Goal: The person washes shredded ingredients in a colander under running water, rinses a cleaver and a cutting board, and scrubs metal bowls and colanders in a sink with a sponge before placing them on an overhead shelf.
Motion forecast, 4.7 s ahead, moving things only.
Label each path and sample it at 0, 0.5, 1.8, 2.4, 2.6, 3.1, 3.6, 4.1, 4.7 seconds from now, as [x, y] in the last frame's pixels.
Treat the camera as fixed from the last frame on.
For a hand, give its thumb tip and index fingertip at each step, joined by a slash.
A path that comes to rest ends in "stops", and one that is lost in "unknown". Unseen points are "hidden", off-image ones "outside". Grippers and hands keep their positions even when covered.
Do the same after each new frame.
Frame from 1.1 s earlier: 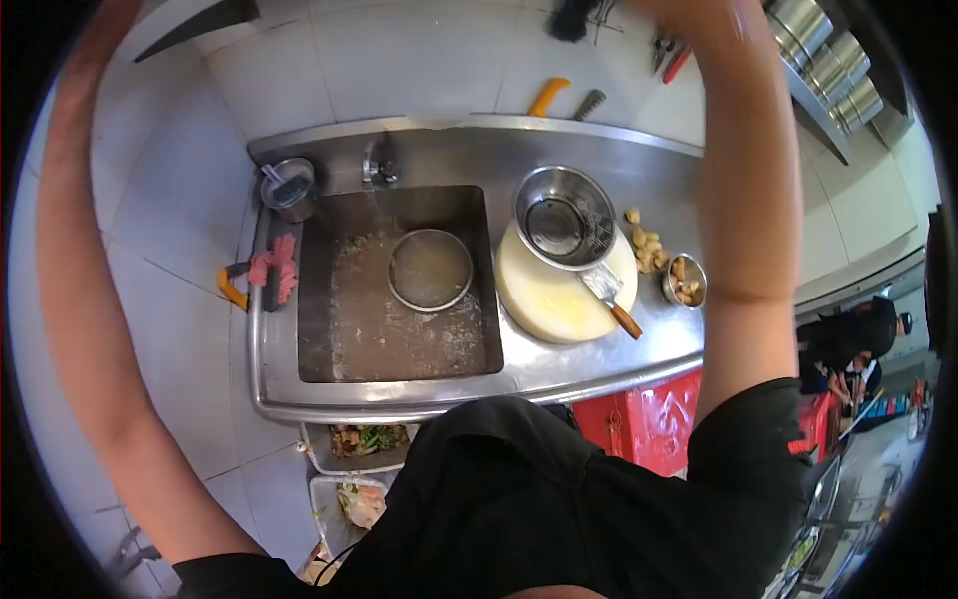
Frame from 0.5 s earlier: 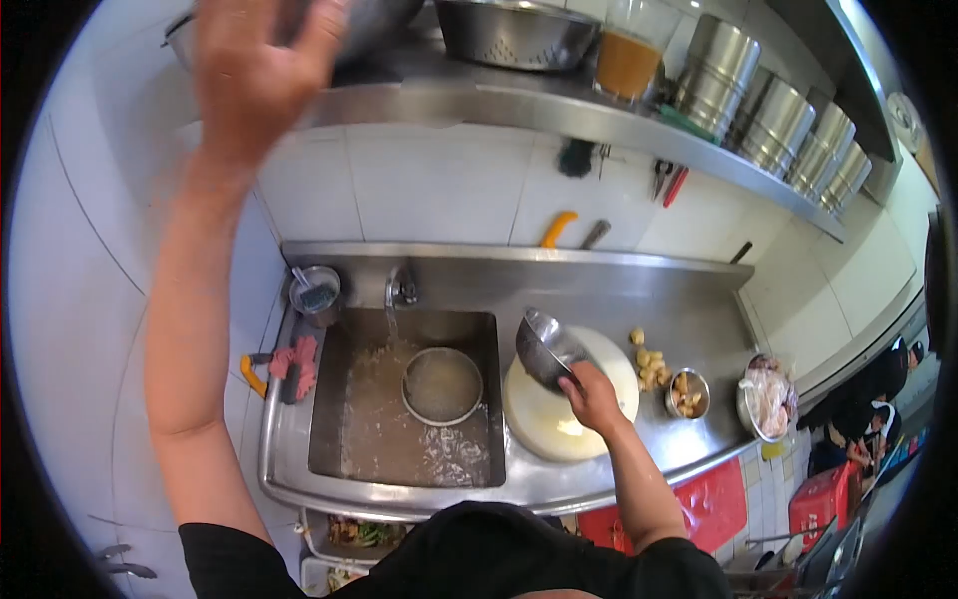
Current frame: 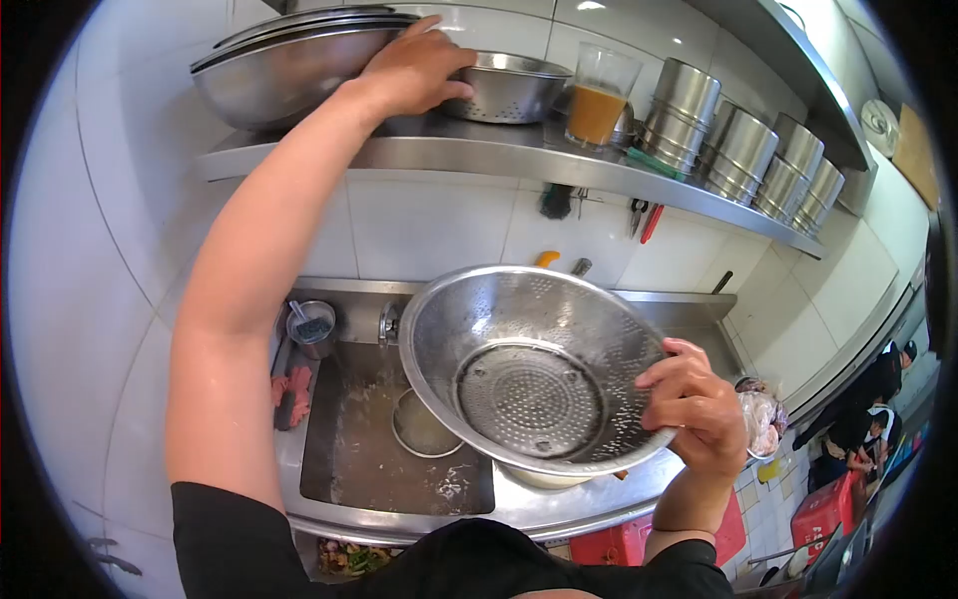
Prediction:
wide steel colander: [536, 370] [521, 182] hidden hidden hidden hidden hidden hidden hidden
perforated steel basin: [503, 87] [453, 24] hidden hidden hidden hidden hidden hidden hidden
round steel colander: [425, 425] [425, 425] [425, 425] [425, 425] [427, 416] [397, 388] [378, 399] [388, 387] [397, 394]
blue and green sponge: [311, 328] [311, 328] [311, 328] [311, 328] [306, 331] [293, 318] [435, 376] [372, 424] [386, 366]
left hand: [464, 87]/[467, 62] outside [303, 193]/[287, 174] [396, 415]/[376, 411] [399, 426]/[390, 422] [397, 401]/[399, 396] [360, 393]/[355, 386] [359, 410]/[355, 403] [360, 414]/[357, 404]
right hand: [654, 430]/[650, 421] [686, 238]/[689, 194] [452, 375]/[451, 375] [305, 334]/[306, 335] [320, 334]/[317, 330] [302, 320]/[296, 310] [435, 363]/[424, 356] [376, 419]/[370, 403] [387, 368]/[388, 354]

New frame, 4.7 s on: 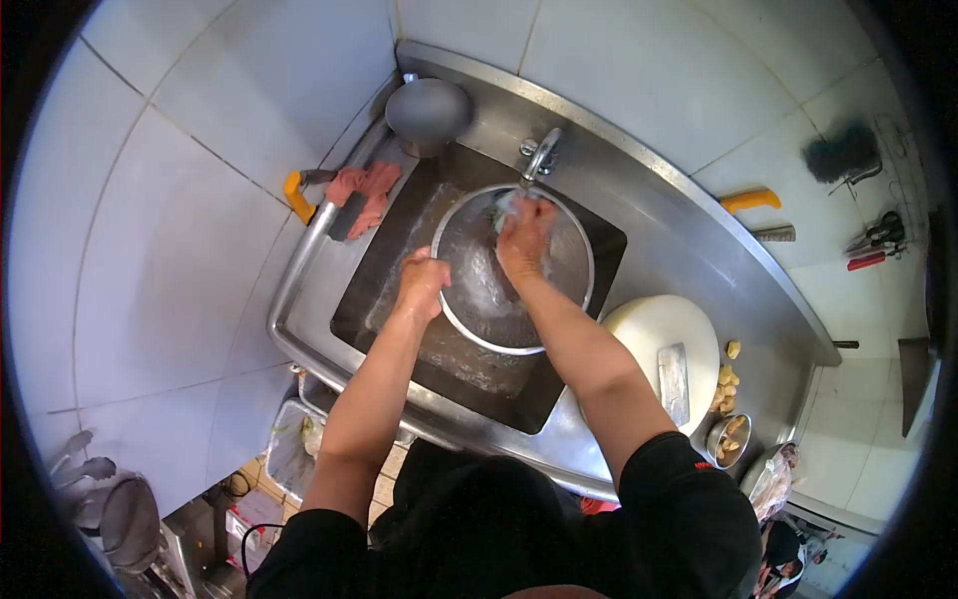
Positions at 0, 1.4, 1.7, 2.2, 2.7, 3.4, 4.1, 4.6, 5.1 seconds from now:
round steel colander: [512, 270] [507, 258] [474, 244] [499, 288] [494, 261] [502, 271] [486, 248] [464, 252] [511, 258]
blue and green sponge: [509, 210] [471, 243] [476, 231] [482, 215] [556, 267] [519, 233] [484, 174] [446, 138] [419, 114]
left hand: [447, 270]/[449, 256] [455, 232]/[459, 260] [407, 230]/[434, 250] [456, 231]/[474, 259] [433, 212]/[451, 234] [496, 199]/[504, 222] [490, 188]/[507, 189] [400, 212]/[417, 233] [470, 208]/[461, 220]
right hand: [509, 213]/[520, 195] [465, 247]/[475, 224] [533, 211]/[523, 212] [490, 203]/[483, 204] [554, 266]/[553, 256] [513, 248]/[510, 233] [527, 143]/[498, 141] [505, 173]/[498, 182] [534, 293]/[546, 272]

